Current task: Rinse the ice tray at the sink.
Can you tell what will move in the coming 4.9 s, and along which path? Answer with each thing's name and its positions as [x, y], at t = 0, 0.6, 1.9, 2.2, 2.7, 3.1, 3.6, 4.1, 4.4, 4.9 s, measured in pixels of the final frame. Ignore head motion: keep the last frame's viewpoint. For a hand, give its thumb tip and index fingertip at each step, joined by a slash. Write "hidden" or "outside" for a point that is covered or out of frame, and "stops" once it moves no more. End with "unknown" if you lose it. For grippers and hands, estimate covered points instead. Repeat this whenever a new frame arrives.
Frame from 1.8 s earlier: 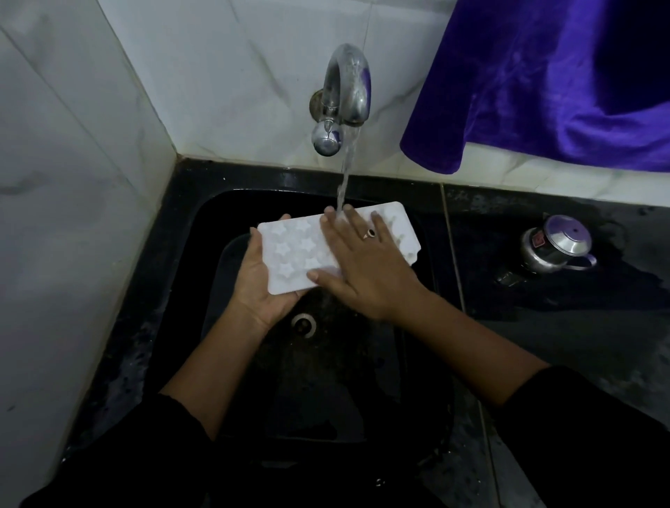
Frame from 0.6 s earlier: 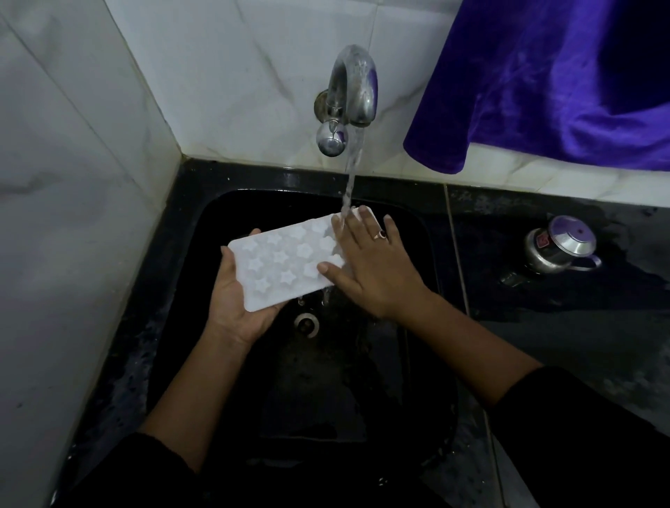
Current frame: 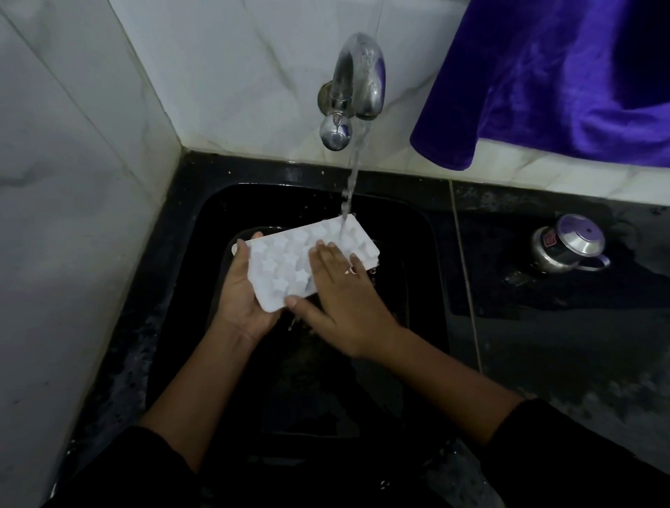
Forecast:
white plastic ice tray: [306, 262] [341, 278] [352, 266] [350, 266] [327, 250] [327, 258] [328, 267] [312, 264] [315, 282] [291, 280]
left hand: [248, 240]/[287, 236] [305, 246]/[330, 241] [319, 230]/[362, 236] [315, 228]/[353, 235] [286, 221]/[323, 222] [287, 231]/[339, 236] [292, 236]/[339, 236] [264, 241]/[295, 235] [248, 252]/[291, 242] [221, 276]/[259, 268]
right hand: [293, 298]/[318, 248] [341, 238]/[365, 236] [334, 224]/[348, 222] [325, 225]/[337, 226] [317, 256]/[346, 238] [341, 254]/[359, 248] [340, 245]/[366, 244] [287, 262]/[318, 243] [339, 231]/[354, 222] [358, 248]/[344, 247]

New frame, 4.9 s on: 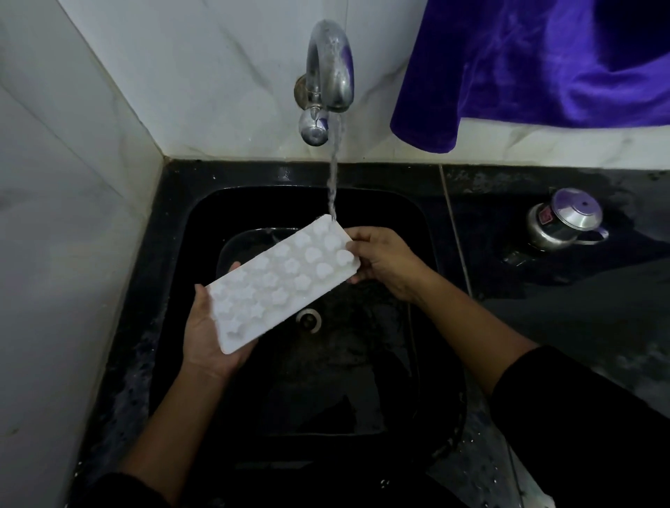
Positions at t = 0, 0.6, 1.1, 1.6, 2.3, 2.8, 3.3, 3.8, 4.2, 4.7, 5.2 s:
white plastic ice tray: [284, 282] [286, 287] [295, 291] [303, 268] [321, 269] [314, 285] [302, 292] [310, 279] [318, 282] [301, 264] [301, 267]
left hand: [213, 284]/[251, 272] [219, 288]/[260, 278] [225, 276]/[267, 272] [261, 246]/[279, 252] [314, 273]/[293, 238] [305, 284]/[289, 246] [292, 286]/[283, 253] [295, 272]/[288, 245] [305, 274]/[297, 248] [293, 258]/[285, 238] [292, 258]/[284, 241]
right hand: [349, 243]/[335, 243] [336, 226]/[338, 254] [334, 222]/[329, 250] [347, 263]/[335, 276] [344, 202]/[345, 226] [340, 220]/[342, 240] [329, 234]/[331, 215] [340, 262]/[333, 227] [359, 270]/[342, 220] [351, 284]/[332, 234] [348, 295]/[327, 255]

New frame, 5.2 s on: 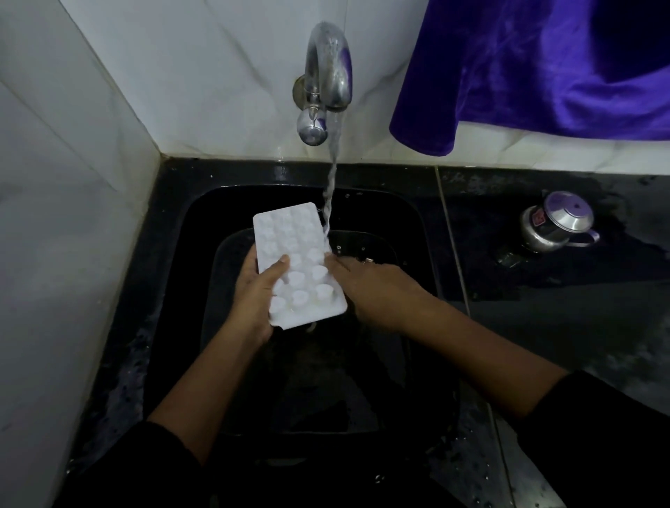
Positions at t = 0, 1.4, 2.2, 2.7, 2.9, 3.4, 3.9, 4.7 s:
white plastic ice tray: [298, 266] [354, 260] [349, 275] [351, 300] [347, 299] [343, 298] [324, 288] [351, 237]
left hand: [289, 257]/[282, 241] [318, 250]/[330, 238] [307, 248]/[308, 228] [301, 233]/[311, 245] [305, 228]/[298, 252] [297, 242]/[307, 240] [265, 239]/[277, 251] [286, 265]/[298, 258]
right hand: [345, 294]/[324, 254] [378, 229]/[366, 242] [368, 239]/[362, 248] [363, 263]/[358, 263] [355, 262]/[350, 262] [341, 259]/[336, 262] [349, 234]/[352, 253] [406, 196]/[397, 204]

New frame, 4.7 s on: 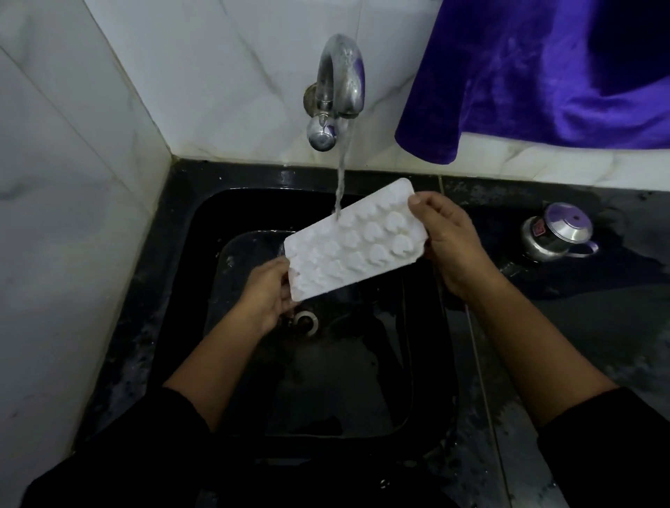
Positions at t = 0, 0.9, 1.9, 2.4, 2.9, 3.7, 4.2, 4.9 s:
white plastic ice tray: [356, 240] [297, 227] [271, 213] [324, 238] [288, 221] [379, 216] [278, 227] [288, 249]
left hand: [291, 266]/[302, 259] [216, 234]/[236, 220] [186, 218]/[199, 205] [213, 224]/[248, 254] [178, 200]/[225, 212] [287, 195]/[315, 207] [202, 207]/[210, 211] [215, 251]/[223, 249]
right hand: [411, 201]/[402, 208] [387, 213]/[367, 206] [362, 239]/[358, 189] [396, 212]/[415, 236] [367, 225]/[363, 231] [448, 224]/[446, 214] [353, 249]/[345, 245] [325, 120]/[322, 147]

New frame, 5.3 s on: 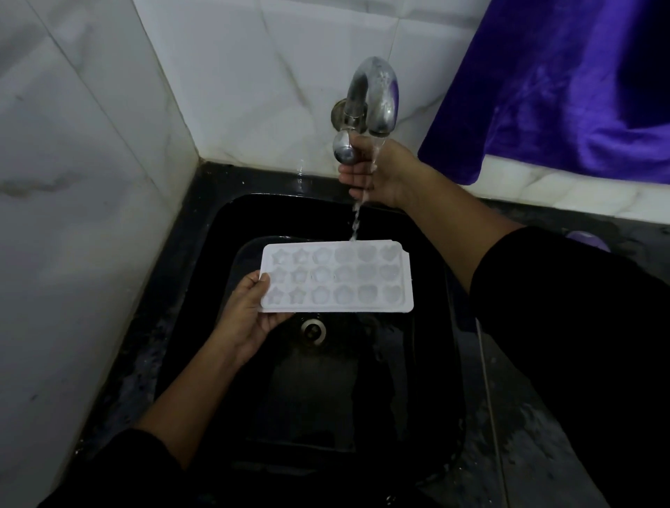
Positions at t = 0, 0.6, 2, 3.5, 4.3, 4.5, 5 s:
white plastic ice tray: [335, 277] [325, 277] [313, 257] [294, 326] [314, 318] [333, 281] [354, 315]
left hand: [269, 274]/[277, 274] [257, 277]/[267, 273] [208, 232]/[233, 222] [237, 315]/[248, 317] [257, 298]/[267, 291] [271, 282]/[264, 261] [305, 317]/[299, 310]
right hand: [351, 144]/[342, 162] [381, 240]/[378, 261] [396, 230]/[381, 238] [346, 316]/[343, 333] [369, 300]/[362, 310] [409, 268]/[401, 262] [411, 273]/[403, 282]

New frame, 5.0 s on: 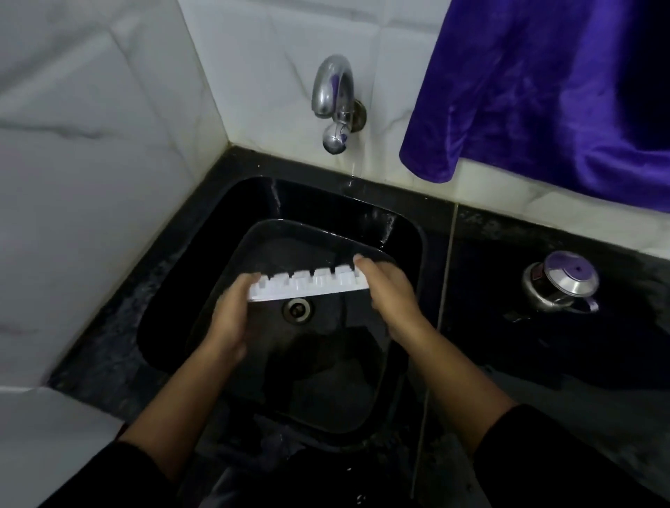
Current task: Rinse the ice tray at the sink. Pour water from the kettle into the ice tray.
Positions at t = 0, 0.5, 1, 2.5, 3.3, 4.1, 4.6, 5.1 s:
white plastic ice tray: [309, 284] [316, 313] [389, 371] [566, 404] stops
small steel kettle with lid: [560, 282] [560, 282] [560, 282] [560, 282] [560, 282] outside outside outside
left hand: [259, 272]/[264, 271] [256, 301]/[270, 307] [287, 356]/[322, 361] [522, 422]/[472, 379] [514, 417]/[472, 375] [525, 424]/[466, 375] [532, 431]/[468, 375] [530, 430]/[467, 375]
right hand: [360, 252]/[356, 262] [367, 278]/[364, 292] [479, 365]/[479, 386] [639, 367]/[631, 360] [586, 306]/[590, 316] outside outside outside

